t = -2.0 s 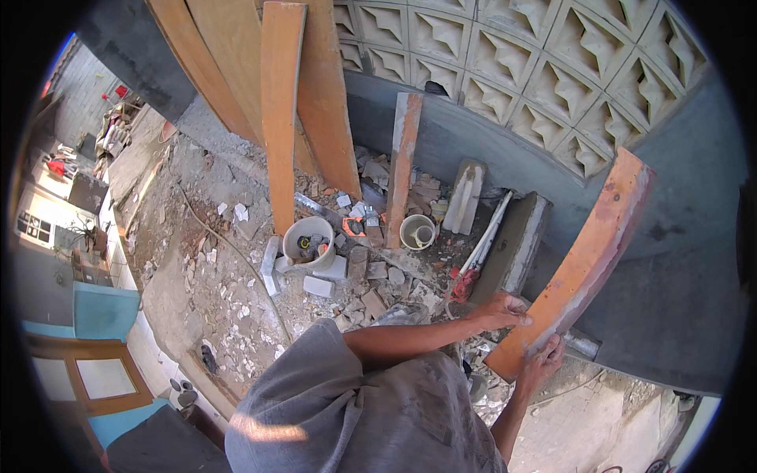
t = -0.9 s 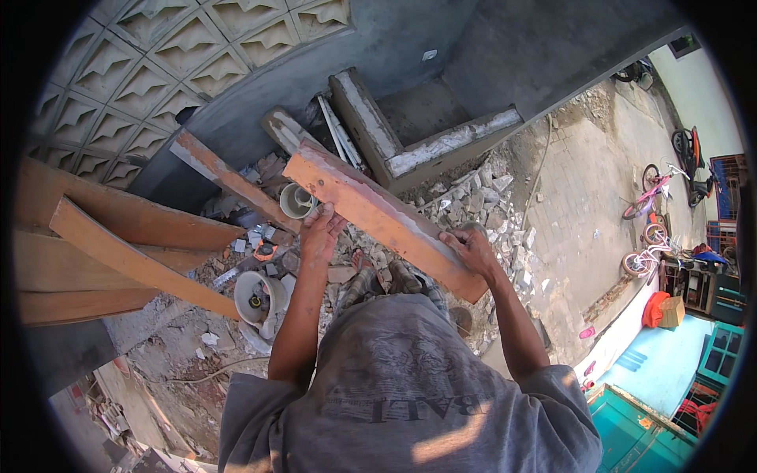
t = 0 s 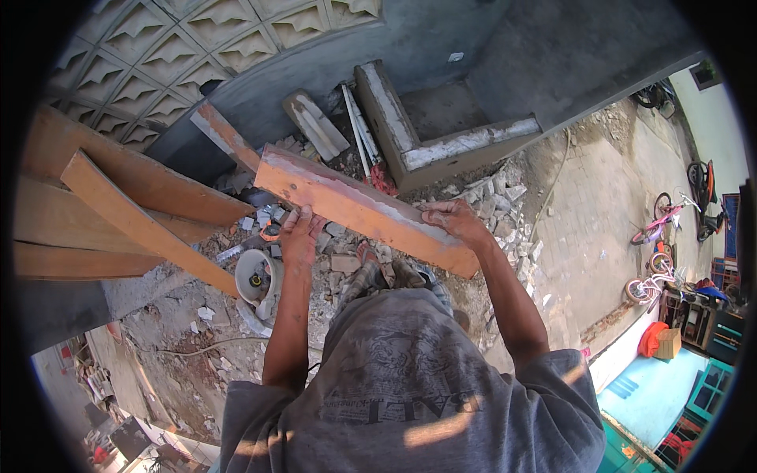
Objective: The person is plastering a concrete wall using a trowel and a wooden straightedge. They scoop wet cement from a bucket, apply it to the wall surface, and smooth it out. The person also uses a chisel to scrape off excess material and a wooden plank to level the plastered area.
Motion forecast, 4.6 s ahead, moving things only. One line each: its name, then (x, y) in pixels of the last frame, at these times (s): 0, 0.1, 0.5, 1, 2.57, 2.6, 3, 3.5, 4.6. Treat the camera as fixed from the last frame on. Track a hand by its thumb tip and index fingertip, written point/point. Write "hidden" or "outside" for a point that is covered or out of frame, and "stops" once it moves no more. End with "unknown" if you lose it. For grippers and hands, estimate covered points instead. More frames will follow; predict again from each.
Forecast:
short orange plank with a cement-stained edge: (367, 210) (365, 214) (379, 223) (380, 214) (319, 165) (321, 163) (350, 142) (360, 134) (367, 132)
left hand: (304, 208)/(307, 206) (307, 213)/(310, 211) (327, 219)/(329, 218) (341, 212)/(344, 212) (271, 133)/(274, 134) (275, 128)/(277, 129) (321, 97)/(316, 104) (341, 100)/(335, 102) (351, 93)/(341, 97)
right hand: (422, 216)/(421, 213) (421, 218)/(421, 218) (427, 223)/(428, 225) (400, 195)/(400, 197) (398, 228)/(396, 231) (398, 228)/(395, 230) (398, 219)/(394, 219) (395, 202)/(392, 202) (401, 196)/(398, 192)

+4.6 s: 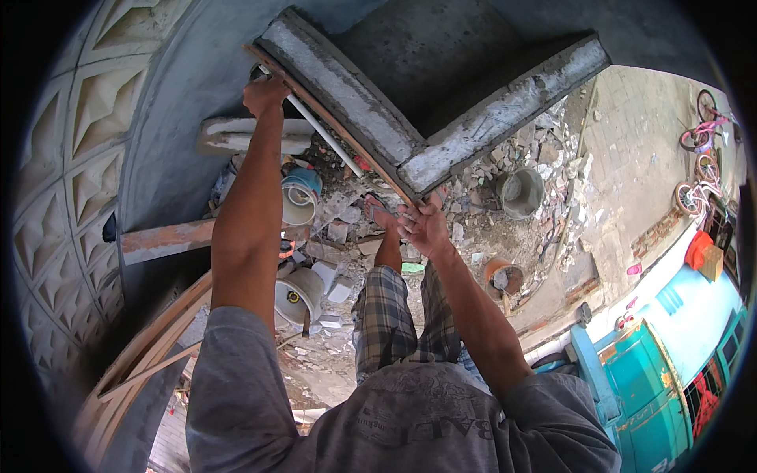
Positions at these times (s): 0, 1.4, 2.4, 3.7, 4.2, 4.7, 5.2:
short orange plank with a cement-stained edge: (337, 124) (324, 155) (397, 238) (340, 318) (268, 395) (280, 392) (312, 369)
left hand: (284, 69)/(274, 78) (276, 125)/(278, 127) (269, 238)/(278, 225) (312, 346)/(324, 311) (266, 409)/(262, 387) (264, 396)/(264, 377) (289, 381)/(299, 360)
right hand: (422, 207)/(416, 204) (404, 240)/(400, 238) (500, 275)/(520, 255) (430, 341)/(440, 309) (344, 404)/(344, 384) (392, 409)/(392, 387) (392, 386)/(390, 369)

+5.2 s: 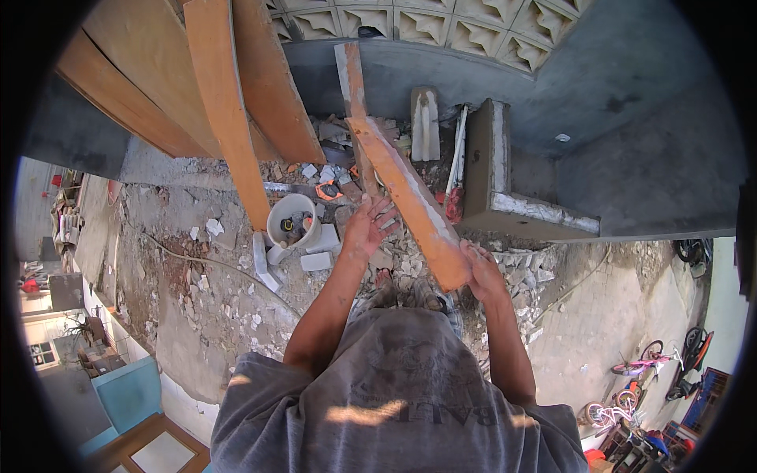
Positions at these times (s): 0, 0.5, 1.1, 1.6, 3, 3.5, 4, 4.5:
short orange plank with a cement-stained edge: (408, 199) (393, 232) (395, 234) (372, 240) (373, 273) (368, 271) (395, 268) (383, 228)
left hand: (367, 195)/(382, 198) (378, 244)/(385, 248) (373, 250)/(382, 250) (335, 273)/(360, 273) (332, 293)/(335, 296) (352, 288)/(353, 293) (371, 287)/(373, 287) (359, 235)/(349, 229)
right hand: (464, 243)/(457, 243) (417, 239)/(415, 244) (427, 240)/(424, 236) (401, 249)/(398, 221) (456, 290)/(457, 289) (462, 343)/(454, 336) (492, 309)/(495, 304) (490, 332)/(488, 334)

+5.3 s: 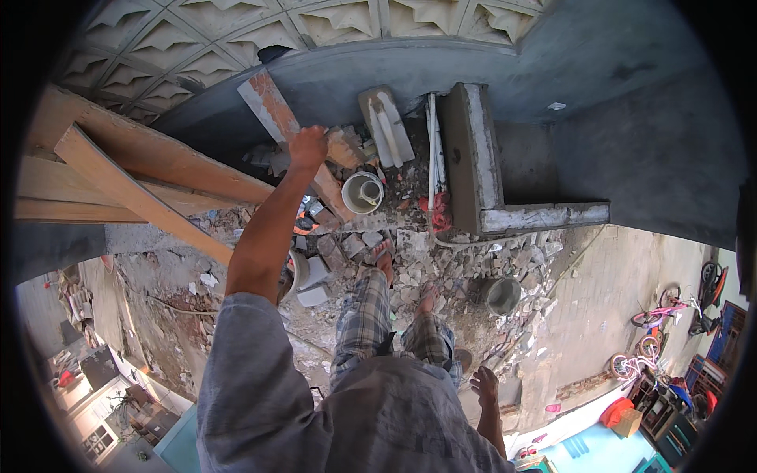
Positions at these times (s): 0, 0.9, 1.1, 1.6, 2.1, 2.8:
short orange plank with a cement-stained edge: (339, 148) (348, 133) (339, 127) stops
narrow wooden plank with grey cement patches: (285, 130) (285, 130) (304, 155) (289, 161) (283, 245) (302, 252)
left hand: (319, 138)/(319, 134) (331, 107)/(325, 97) (275, 86)/(261, 76) (236, 111)/(230, 109) (236, 284)/(220, 265) (293, 304)/(290, 302)
right hand: (481, 368)/(480, 366) (464, 375)/(464, 376) (465, 371)/(466, 371) (472, 353)/(472, 351) (469, 337)/(462, 346) (467, 378)/(462, 374)

